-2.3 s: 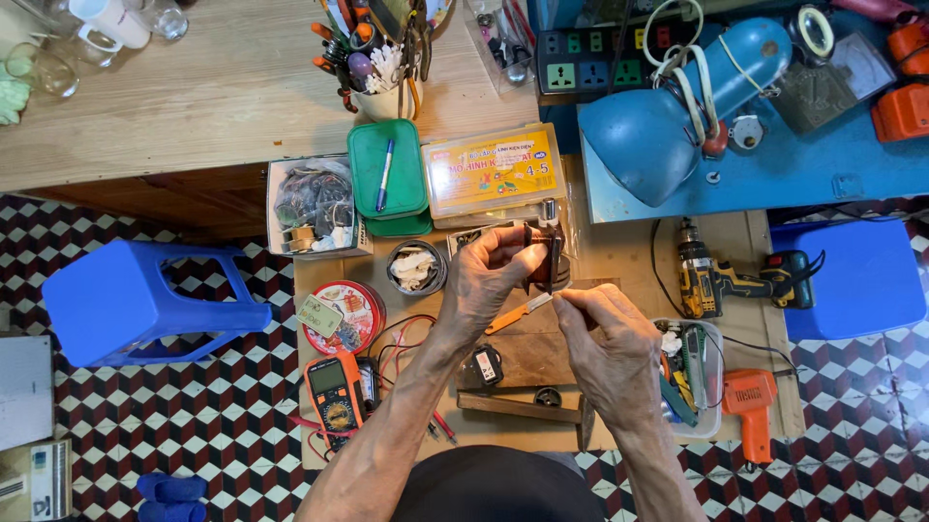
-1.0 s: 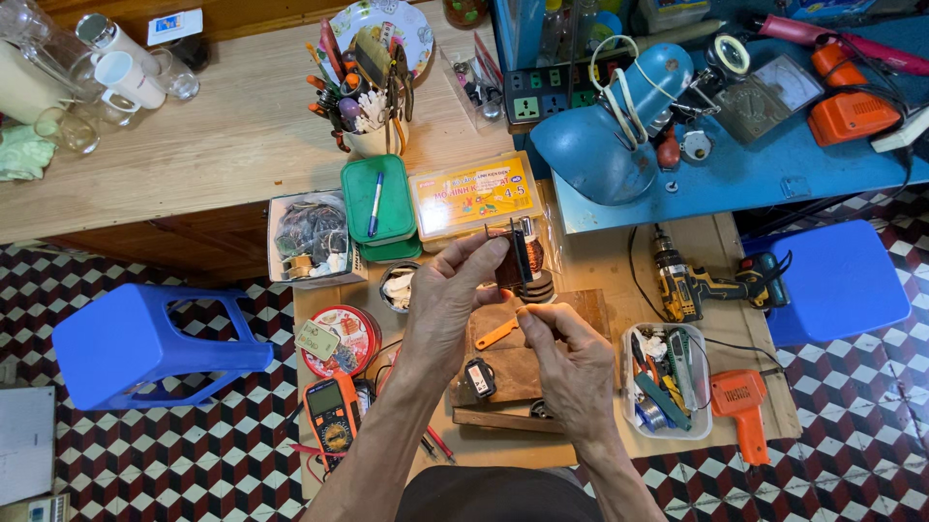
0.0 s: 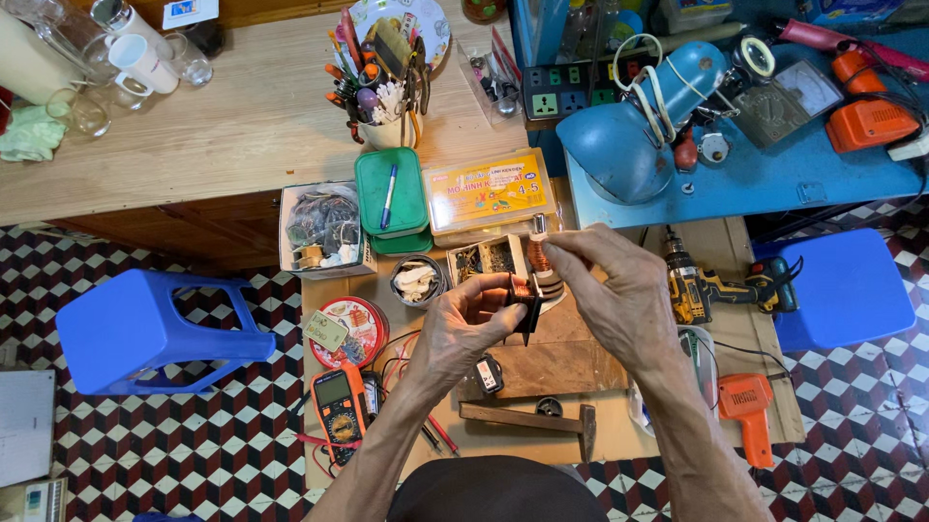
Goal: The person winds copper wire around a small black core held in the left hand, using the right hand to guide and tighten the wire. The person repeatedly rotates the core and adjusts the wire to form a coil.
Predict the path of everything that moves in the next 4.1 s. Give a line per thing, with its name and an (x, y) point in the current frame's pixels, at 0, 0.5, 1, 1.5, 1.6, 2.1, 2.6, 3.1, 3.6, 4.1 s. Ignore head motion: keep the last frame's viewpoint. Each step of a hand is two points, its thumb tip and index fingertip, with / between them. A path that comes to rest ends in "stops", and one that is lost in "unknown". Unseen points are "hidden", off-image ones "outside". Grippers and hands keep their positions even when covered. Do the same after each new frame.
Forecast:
small black core wound with copper wire: (521, 306) (520, 301) (521, 292) (520, 269) (518, 264) (516, 266) (516, 267) (527, 331) (527, 303) (524, 295)
left hand: (516, 311)/(518, 285) (520, 315)/(519, 291) (524, 304)/(519, 282) (517, 261)/(518, 245) (512, 254)/(514, 239) (508, 255)/(513, 245) (507, 252)/(513, 243) (524, 326)/(528, 306) (528, 321)/(523, 289) (526, 305)/(519, 279)
right hand: (552, 254)/(549, 240) (572, 280)/(573, 274) (570, 299)/(570, 299) (539, 339)/(541, 336) (537, 338)/(538, 331) (527, 317)/(524, 310) (531, 305)/(525, 297) (536, 264)/(530, 248) (572, 300)/(568, 285) (553, 332)/(554, 326)

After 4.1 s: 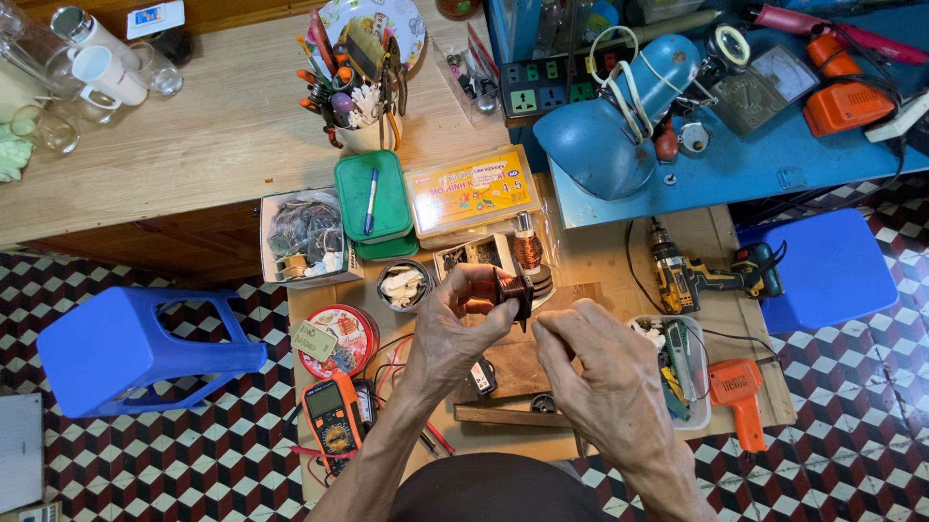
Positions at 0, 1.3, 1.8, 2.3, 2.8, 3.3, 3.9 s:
small black core wound with copper wire: (511, 296) (501, 245) (499, 252) (500, 260) (505, 267) (519, 339) (525, 319)
left hand: (513, 307)/(505, 280) (491, 235)/(492, 210) (489, 247)/(488, 220) (489, 252)/(490, 225) (495, 257)/(495, 228) (508, 345)/(508, 304) (517, 317)/(521, 293)
right hand: (540, 334)/(541, 327) (513, 302)/(512, 289) (510, 327)/(507, 312) (514, 329)/(513, 316) (518, 323)/(515, 309) (526, 268)/(515, 249) (543, 290)/(551, 291)

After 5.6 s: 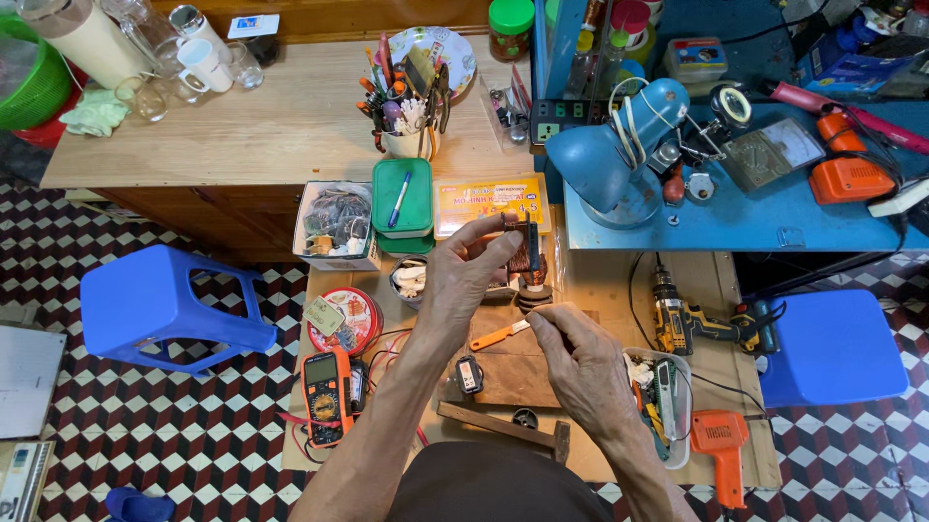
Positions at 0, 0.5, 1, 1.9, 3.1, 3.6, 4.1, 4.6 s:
small black core wound with copper wire: (521, 248) (520, 251) (515, 249) (513, 310) (514, 303) (518, 267) (517, 255) (515, 258)
left hand: (515, 237)/(515, 218) (512, 241)/(515, 221) (508, 240)/(509, 220) (507, 305)/(509, 277) (506, 295)/(511, 272) (515, 253)/(515, 234) (507, 244)/(509, 223) (504, 246)/(508, 225)
right hand: (535, 322)/(535, 318) (528, 319)/(528, 315) (527, 320)/(527, 316) (537, 249)/(539, 245) (532, 250)/(535, 241) (526, 320)/(529, 318) (525, 329)/(527, 323) (517, 336)/(517, 329)

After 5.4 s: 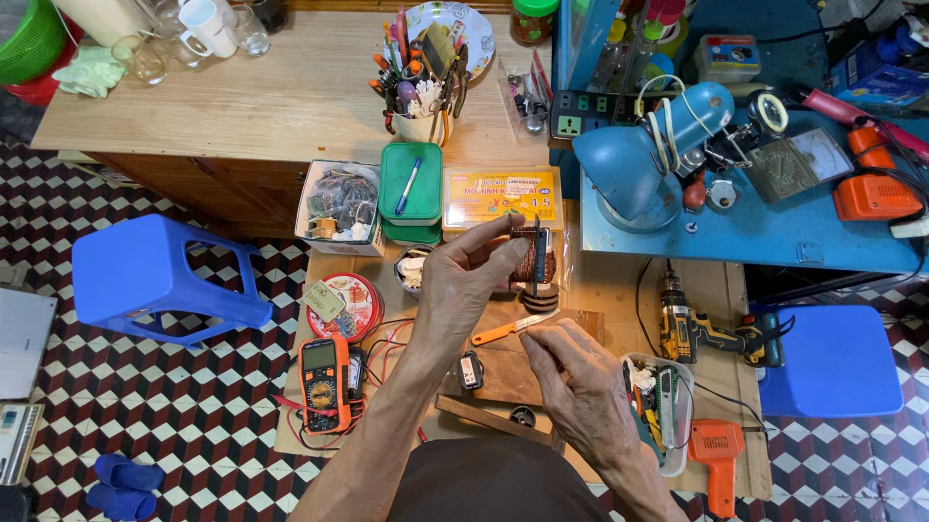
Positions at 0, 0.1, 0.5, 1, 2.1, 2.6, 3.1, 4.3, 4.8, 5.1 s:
small black core wound with copper wire: (527, 255) (527, 256) (531, 261) (543, 313) (529, 323) (528, 320) (535, 286) (522, 266) stops
left hand: (518, 246)/(519, 220) (520, 246)/(521, 220) (522, 250)/(524, 224) (535, 300)/(541, 274) (520, 317)/(528, 290) (522, 313)/(530, 286) (529, 275)/(530, 251) (516, 257)/(516, 229) stops
right hand: (527, 347)/(527, 339) (528, 347)/(527, 339) (528, 337)/(528, 328) (532, 283)/(529, 271) (547, 241)/(546, 232) (545, 257)/(542, 241) (540, 353)/(540, 343) (528, 348)/(524, 334) (531, 346)/(526, 337) (533, 348)/(530, 340)

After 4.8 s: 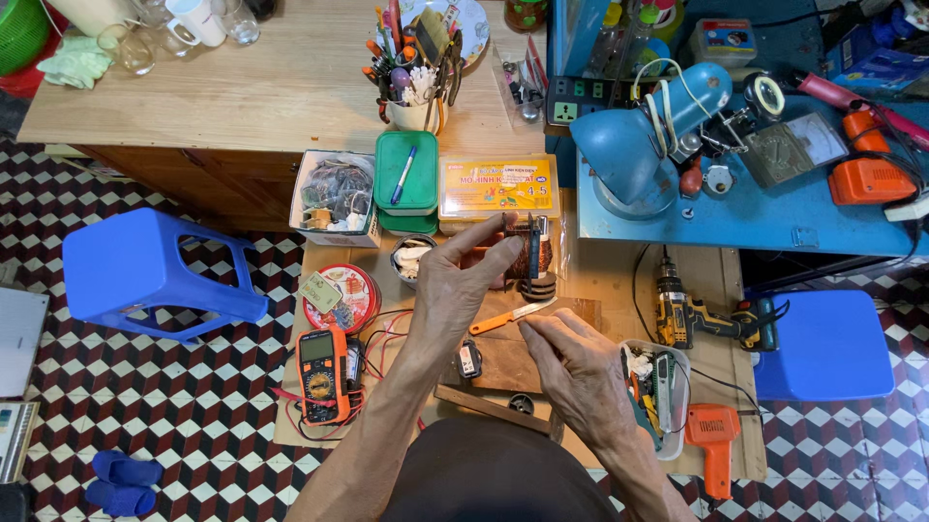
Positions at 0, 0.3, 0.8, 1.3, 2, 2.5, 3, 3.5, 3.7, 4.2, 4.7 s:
small black core wound with copper wire: (521, 254) (519, 253) (518, 254) (518, 254) (521, 299) (520, 304) (520, 303) (522, 302) (521, 300) (538, 274) (531, 251)
left hand: (514, 244)/(513, 218) (512, 245)/(510, 217) (512, 246)/(508, 217) (510, 244)/(510, 218) (515, 291)/(519, 265) (515, 300)/(518, 270) (515, 296)/(518, 268) (517, 296)/(519, 271) (516, 294)/(519, 269) (533, 265)/(536, 245) (522, 246)/(520, 218)
right hand: (529, 333)/(524, 324) (531, 335)/(528, 327) (527, 336)/(523, 325) (524, 331)/(522, 318) (528, 245)/(522, 235) (536, 231)/(532, 217) (530, 236)/(526, 223) (530, 235)/(527, 221) (532, 245)/(532, 233) (550, 326)/(546, 313) (538, 334)/(535, 318)

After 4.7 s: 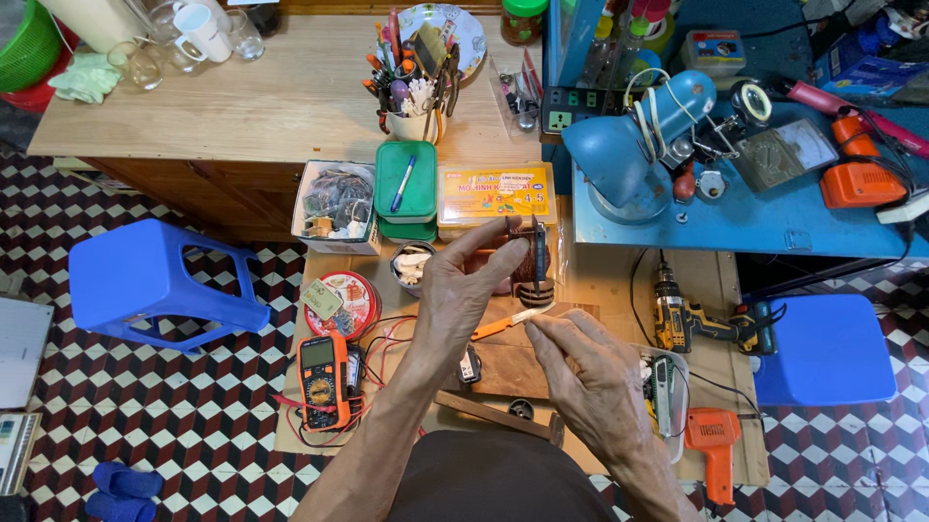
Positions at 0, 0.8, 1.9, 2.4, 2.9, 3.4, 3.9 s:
small black core wound with copper wire: (527, 255) (519, 254) (521, 316) (517, 308) (509, 270) (512, 262) (519, 271)
left hand: (518, 250)/(516, 223) (510, 243)/(509, 217) (517, 310)/(520, 282) (513, 301)/(515, 273) (503, 264)/(500, 242) (504, 252)/(502, 225) (510, 258)/(512, 233)
right hand: (535, 336)/(532, 321) (533, 330)/(529, 319) (538, 243)/(533, 229) (533, 260)/(525, 236) (526, 327)/(522, 311) (524, 318)/(521, 306) (524, 314)/(519, 302)

